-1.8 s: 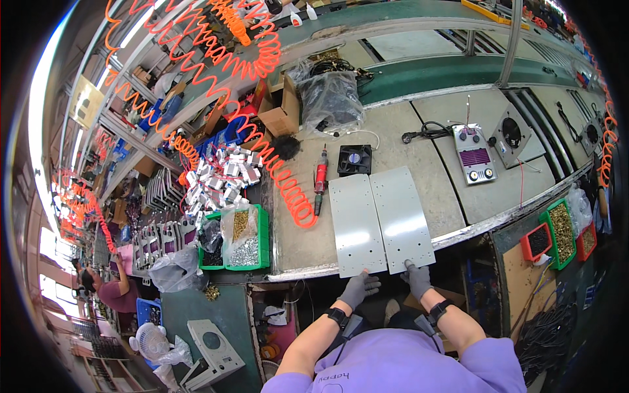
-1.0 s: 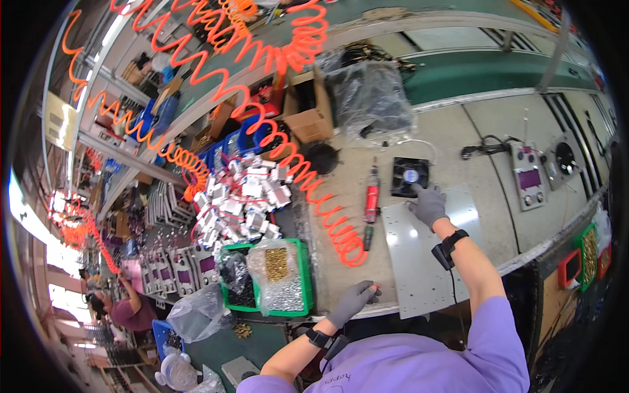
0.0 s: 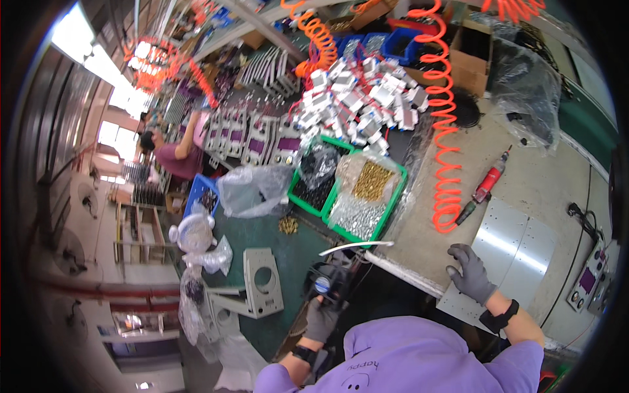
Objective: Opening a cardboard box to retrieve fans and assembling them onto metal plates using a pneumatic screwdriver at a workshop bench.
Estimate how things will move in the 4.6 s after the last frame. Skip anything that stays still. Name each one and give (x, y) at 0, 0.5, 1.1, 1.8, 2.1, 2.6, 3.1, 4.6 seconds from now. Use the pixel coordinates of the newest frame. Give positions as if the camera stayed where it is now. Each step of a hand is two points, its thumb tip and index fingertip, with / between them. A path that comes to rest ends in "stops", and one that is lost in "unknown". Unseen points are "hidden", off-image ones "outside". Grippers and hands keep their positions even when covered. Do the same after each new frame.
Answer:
black square cooling fan: (327, 282) (288, 263) stops
red pneumatic screwdriver: (489, 182) (483, 185) (486, 189) (542, 274) (555, 325) (536, 334) (551, 325) (568, 235)
left hand: (321, 297)/(328, 285) (287, 272)/(285, 271) (355, 242)/(355, 237) (473, 190)/(476, 183) (523, 146)/(517, 145) (533, 126)/(524, 116) (530, 145)/(524, 131) (539, 162)/(533, 151)
right hand: (450, 271)/(451, 251) (481, 202)/(480, 180) (496, 189)/(487, 169) (524, 259)/(543, 250) (553, 301)/(561, 298) (530, 308)/(534, 304) (550, 307)/(551, 303) (565, 244)/(574, 242)

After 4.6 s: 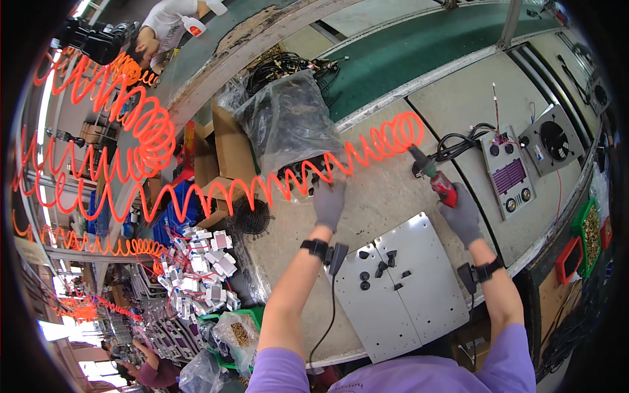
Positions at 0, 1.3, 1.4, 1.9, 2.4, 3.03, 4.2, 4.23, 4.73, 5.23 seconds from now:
red pneumatic screwdriver: (441, 186) (383, 187) (383, 187) (383, 187) (383, 187) (411, 205) (453, 177) (459, 179) (370, 382) outside
handful of small silver screws: hidden hidden hidden hidden hidden hidden (247, 366) (247, 366) (292, 339) (340, 344)
left hand: (342, 182)/(331, 179) (336, 175)/(335, 167) (339, 178)/(338, 171) (334, 174)/(330, 171) (281, 327)/(278, 316) (274, 359)/(258, 350) (242, 364)/(243, 364) (241, 364)/(244, 364) (284, 333)/(290, 335) (336, 337)/(346, 339)
right hand: (442, 206)/(452, 188) (345, 150)/(345, 147) (347, 147)/(345, 146) (348, 153)/(345, 141) (378, 352)/(333, 316) (419, 230)/(420, 197) (457, 207)/(459, 178) (457, 214)/(460, 182) (346, 382)/(356, 351) (367, 385)/(384, 373)

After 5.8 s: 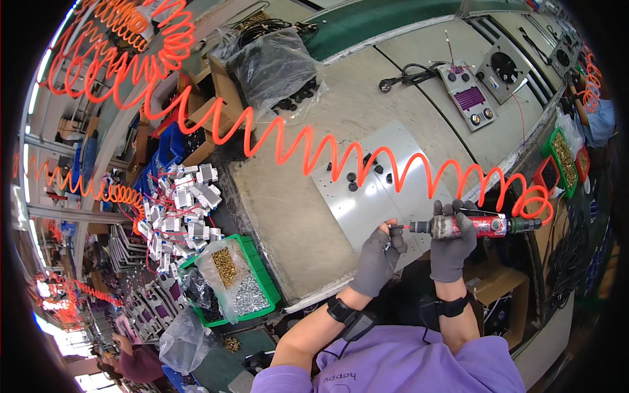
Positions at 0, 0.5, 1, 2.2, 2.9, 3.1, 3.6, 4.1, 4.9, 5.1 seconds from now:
red pneumatic screwdriver: (479, 226) (522, 225) (524, 227) (494, 221) (495, 224) (471, 234) (447, 243) (456, 243) (491, 246) (494, 254)
black round rubber foot: (389, 178) (398, 179) hidden (458, 213) hidden hidden hidden hidden (456, 217) (456, 217)
black round rubber foot: (353, 187) (353, 187) (353, 187) (353, 187) (353, 187) (353, 187) (353, 187) (353, 187) (352, 187) (372, 201)
handful of small silver screws: (389, 236) hidden hidden hidden (404, 236) (387, 249) (369, 253) (376, 254) hidden hidden
left hand: (379, 223)/(396, 220) (393, 183)/(387, 177) (420, 207)/(417, 197) (446, 216)/(444, 209) (405, 223)/(413, 223) (384, 231)/(393, 233) (364, 237)/(374, 241) (368, 237)/(377, 236) (352, 193)/(343, 189) (376, 209)/(368, 202)
right hand: (462, 219)/(468, 202) (504, 222)/(510, 202) (499, 222)/(502, 207) (468, 214)/(471, 210) (479, 224)/(485, 204) (451, 233)/(459, 210) (426, 241)/(435, 218) (440, 237)/(447, 219) (474, 240)/(483, 221) (473, 247)/(485, 230)

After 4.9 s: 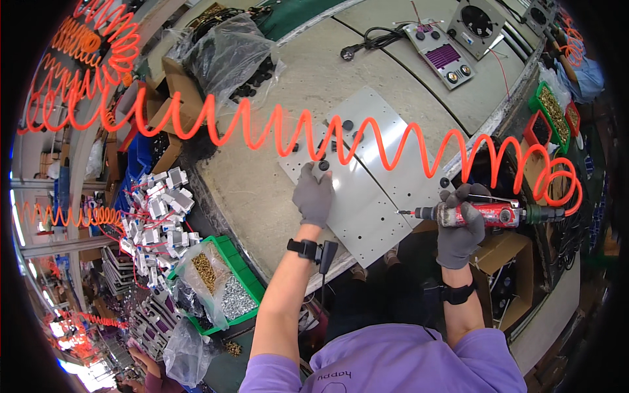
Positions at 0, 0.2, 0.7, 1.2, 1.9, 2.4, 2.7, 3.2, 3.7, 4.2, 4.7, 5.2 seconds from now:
red pneumatic screwdriver: (489, 214) (494, 223) (471, 227) (451, 220) (471, 235) (457, 227) (462, 217) (475, 227) (424, 268) (399, 273) (399, 258) (393, 276)
black round rubber foot: (323, 166) (347, 178) (410, 214) stops
black round rubber foot: hidden hidden (322, 155) (322, 155) hidden hidden hidden (322, 158) (357, 259) stops
left hand: (325, 172)/(315, 170) (353, 187)/(344, 180) (407, 222)/(404, 212) (396, 215)/(395, 207) (365, 221)/(377, 223) (353, 222)/(366, 219) (356, 213)/(369, 208) (327, 168)/(317, 161) (357, 264)/(352, 255) (358, 262)/(355, 252) (352, 248)/(349, 236) (359, 264)/(357, 255)
right hand: (469, 209)/(476, 186) (468, 217)/(480, 196) (440, 218)/(439, 213) (419, 213)/(422, 206) (443, 234)/(457, 207) (437, 222)/(446, 200) (448, 211)/(453, 190) (451, 224)/(459, 200) (389, 267)/(394, 257) (367, 264)/(367, 260) (364, 249)/(364, 243) (365, 268)/(367, 260)

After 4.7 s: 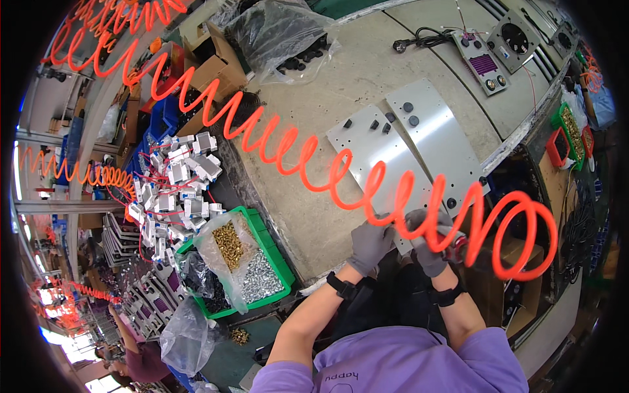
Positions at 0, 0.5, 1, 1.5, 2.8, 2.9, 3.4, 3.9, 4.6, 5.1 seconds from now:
red pneumatic screwdriver: (448, 241) (440, 260) (443, 248) (475, 234) (490, 82) (489, 82) (497, 69) (491, 61) (464, 71) (460, 72)
black round rubber foot: (407, 107) (407, 107) (407, 107) (407, 107) (407, 107) (407, 107) (407, 107) (403, 101) (428, 91) (427, 87)
handful of small silver screws: hidden hidden hidden (377, 233) (419, 131) (421, 130) hidden hidden hidden hidden
left hand: (392, 233)/(391, 220) (398, 249)/(397, 240) (396, 251)/(396, 239) (377, 223)/(385, 218) (406, 118)/(417, 116) (408, 117)/(416, 114) (408, 113)/(403, 108) (407, 107)/(395, 99) (428, 100)/(421, 90) (411, 88)/(413, 84)
right hand: (414, 231)/(416, 223) (412, 250)/(415, 242) (409, 253)/(411, 245) (444, 237)/(444, 219) (475, 82)/(469, 68) (474, 82)/(468, 69) (481, 69)/(478, 55) (467, 64)/(465, 53) (437, 72)/(436, 71) (435, 76)/(434, 71)

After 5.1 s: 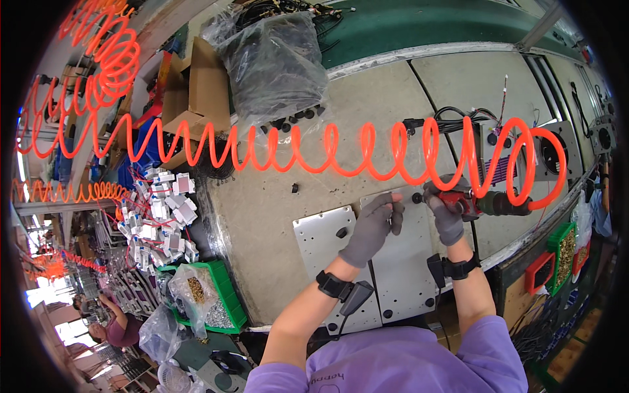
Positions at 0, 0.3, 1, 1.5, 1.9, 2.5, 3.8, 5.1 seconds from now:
red pneumatic screwdriver: (459, 203) (462, 195) (438, 246) (447, 235) (477, 232) (453, 229) (402, 208) (419, 245)
black round rubber foot: hidden (352, 226) (352, 226) (352, 226) (359, 215) (366, 222) (362, 217) (362, 217)
handful of small silver screws: hidden (377, 243) (353, 258) (352, 260) hidden hidden hidden (344, 257)
left hand: (391, 206)/(398, 198) (375, 226)/(385, 229) (345, 240)/(359, 238) (350, 245)/(359, 237) (371, 214)/(360, 207) (373, 224)/(365, 211) (358, 216)/(353, 206) (333, 239)/(348, 235)
right hand: (427, 197)/(429, 191) (429, 193)/(433, 187) (412, 250)/(419, 218) (430, 232)/(436, 205) (455, 229)/(466, 200) (421, 229)/(430, 204) (374, 211)/(375, 202) (391, 248)/(396, 216)

